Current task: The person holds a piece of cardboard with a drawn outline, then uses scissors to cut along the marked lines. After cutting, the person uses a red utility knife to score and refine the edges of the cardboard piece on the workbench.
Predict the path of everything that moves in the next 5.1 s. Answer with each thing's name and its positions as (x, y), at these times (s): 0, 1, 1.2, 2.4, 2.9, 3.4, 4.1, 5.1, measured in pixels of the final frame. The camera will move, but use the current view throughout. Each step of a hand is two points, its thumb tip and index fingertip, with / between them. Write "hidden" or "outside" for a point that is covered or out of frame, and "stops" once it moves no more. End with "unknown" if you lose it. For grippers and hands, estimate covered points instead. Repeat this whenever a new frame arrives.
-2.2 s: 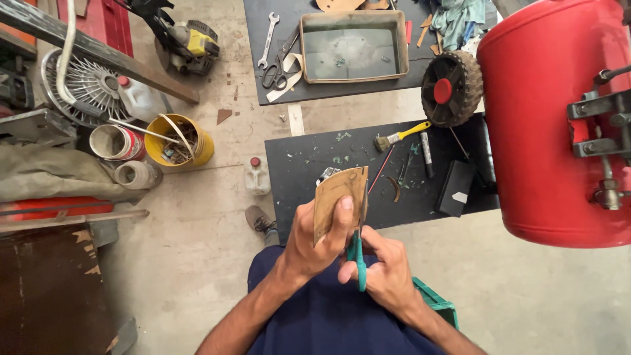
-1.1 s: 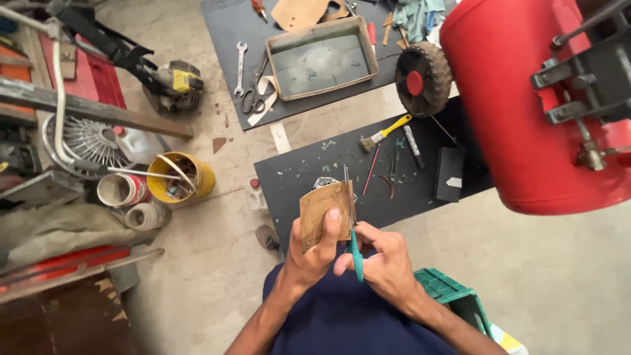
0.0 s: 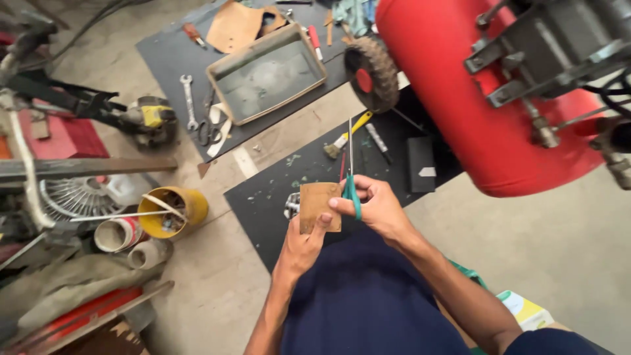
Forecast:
brown cardboard piece with drawn outline: (320, 207) (262, 225) (258, 218) (276, 227) stops
teal-handled scissors: (351, 176) (294, 197) (342, 184) (374, 190) (368, 202) (391, 201) (383, 182) (384, 182)
finned metal cylinder head: (293, 205) (293, 205) (293, 205) (293, 205) (293, 205) (293, 205) (313, 199) (317, 185)
left hand: (339, 208)/(331, 218) (250, 234)/(248, 223) (259, 231)/(255, 229) (378, 199)/(378, 197) (371, 209)/(374, 213) (389, 208)/(388, 213) (333, 219)/(313, 186) (272, 230)/(254, 224)
right hand: (331, 203)/(337, 190) (276, 220)/(286, 201) (323, 202)/(345, 194) (377, 204)/(386, 196) (373, 221)/(376, 201) (381, 223)/(388, 205) (387, 196)/(392, 179) (321, 33)/(324, 31)

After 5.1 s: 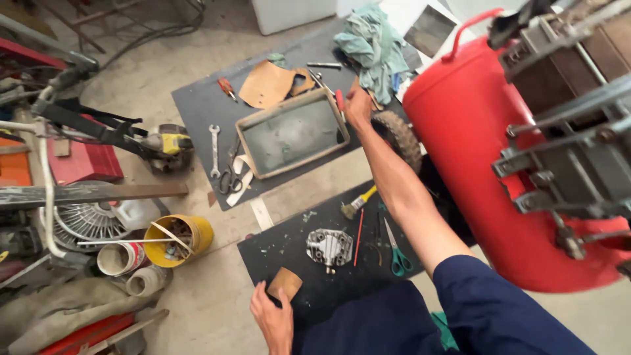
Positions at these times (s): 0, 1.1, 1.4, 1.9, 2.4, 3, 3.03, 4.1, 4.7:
brown cardboard piece with drawn outline: (285, 285) (303, 284) stops
red utility knife: (341, 103) (334, 185) (327, 263) (351, 312) (340, 282) (320, 275) (319, 275) (317, 276) (315, 278)
left hand: (280, 291)/(262, 282) (289, 303)/(282, 296) (265, 308)/(262, 297) (305, 314)/(279, 284) (306, 303)/(282, 279) (300, 301)/(280, 281) (300, 301)/(280, 281) (294, 300)/(277, 281) (294, 301)/(277, 282)
right hand: (344, 97)/(347, 95) (336, 176)/(332, 187) (332, 258)/(324, 262) (337, 313)/(340, 310) (319, 285)/(322, 284) (304, 275)/(307, 272) stops

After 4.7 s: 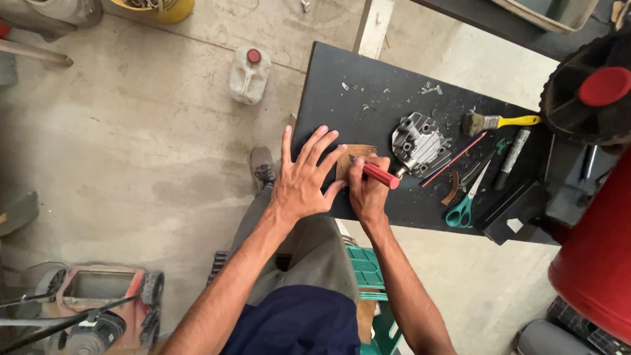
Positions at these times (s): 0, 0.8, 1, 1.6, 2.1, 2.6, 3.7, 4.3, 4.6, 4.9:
brown cardboard piece with drawn outline: (355, 164) (355, 164) (354, 163) (354, 162) (353, 163) (354, 163) (349, 182) stops
red utility knife: (376, 173) (385, 170) (378, 171) (377, 170) (373, 173) (375, 173) (371, 211) (356, 205) stops
left hand: (343, 182)/(348, 146) (344, 181)/(347, 145) (343, 182)/(347, 145) (343, 181)/(346, 145) (342, 181)/(347, 146) (341, 181)/(346, 145) (340, 200)/(337, 171) (335, 199)/(332, 170) (333, 199)/(332, 169) (329, 198)/(333, 170)
right hand: (361, 160)/(365, 162) (369, 158)/(370, 161) (362, 159)/(366, 159) (360, 158)/(366, 159) (357, 159)/(364, 160) (359, 161)/(364, 163) (353, 194)/(359, 192) (341, 191)/(345, 189) stops

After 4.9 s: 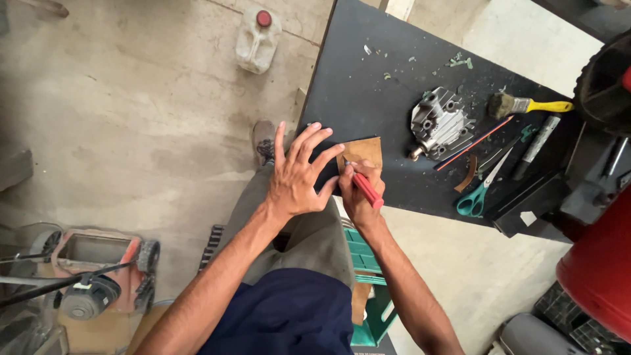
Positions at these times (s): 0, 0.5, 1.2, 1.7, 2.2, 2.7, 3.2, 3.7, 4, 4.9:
red utility knife: (364, 184) (365, 190) (364, 192) (401, 182) (369, 186) (369, 185) (366, 189) (365, 193) (367, 194) (371, 191)
right hand: (349, 168)/(354, 168) (349, 171)/(356, 172) (350, 174)/(356, 180) (386, 168)/(387, 172) (354, 170)/(358, 168) (352, 168)/(358, 166) (351, 171)/(357, 174) (351, 174)/(356, 179) stops

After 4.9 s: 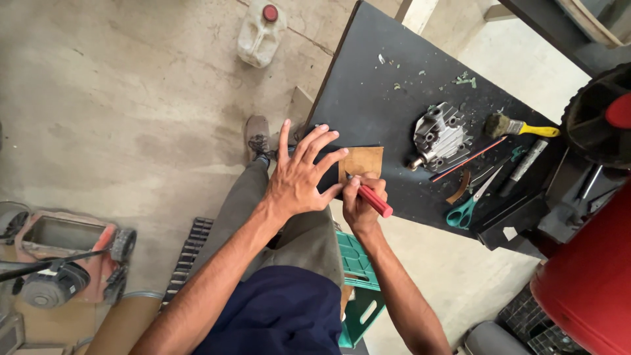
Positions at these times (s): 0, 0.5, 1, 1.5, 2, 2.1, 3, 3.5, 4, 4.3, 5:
brown cardboard piece with drawn outline: (360, 166) (360, 165) (360, 166) (364, 159) (367, 157) (365, 154) (366, 152) (365, 152) (365, 155) (370, 157) (396, 218)
red utility knife: (371, 196) (367, 199) (367, 200) (396, 205) (394, 203) (386, 201) (381, 199) (380, 200) (400, 210) (416, 212) (476, 246)
left hand: (341, 183)/(348, 150) (340, 181)/(348, 150) (341, 180)/(348, 150) (352, 182)/(349, 146) (351, 172)/(359, 152) (354, 172)/(354, 154) (355, 169)/(354, 153) (355, 169)/(353, 153) (353, 172)/(356, 152) (365, 169)/(346, 124) (408, 224)/(389, 210)
right hand: (356, 179)/(360, 183) (354, 180)/(358, 185) (354, 181)/(358, 188) (382, 187)/(382, 190) (381, 184)/(383, 186) (375, 183)/(377, 187) (369, 178)/(373, 184) (368, 180)/(371, 188) (393, 190)/(394, 192) (415, 191)/(416, 184) (440, 224)/(465, 230)

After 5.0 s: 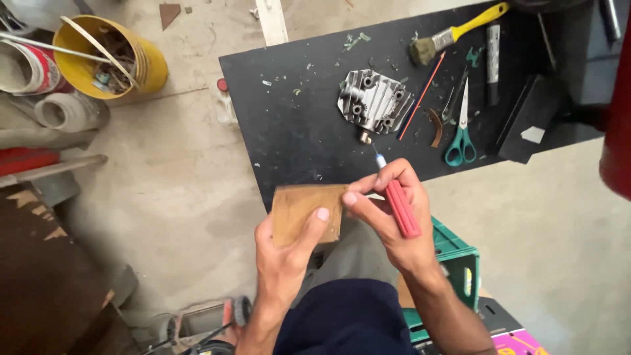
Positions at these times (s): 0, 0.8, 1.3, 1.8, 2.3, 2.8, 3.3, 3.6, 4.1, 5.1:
brown cardboard piece with drawn outline: (308, 213) (306, 229) (294, 230) (303, 222) (290, 168) (299, 167) stops
red utility knife: (396, 197) (407, 211) (401, 208) (389, 206) (382, 172) (351, 174) (354, 175) (350, 172) (346, 175) (349, 182)
left hand: (322, 212)/(317, 204) (327, 226)/(329, 221) (317, 225)/(319, 219) (320, 221)/(332, 203) (302, 167)/(289, 166) (310, 175)/(296, 156) (311, 175)/(302, 155) (307, 174)/(301, 155) stops
right hand: (348, 197)/(379, 188) (350, 212)/(385, 205) (349, 224)/(378, 203) (343, 223)/(370, 204) (359, 155)/(365, 150) (333, 167)/(342, 155) (333, 161)/(343, 167) (330, 159)/(341, 165) (326, 159)/(336, 164) (332, 164)/(340, 172)

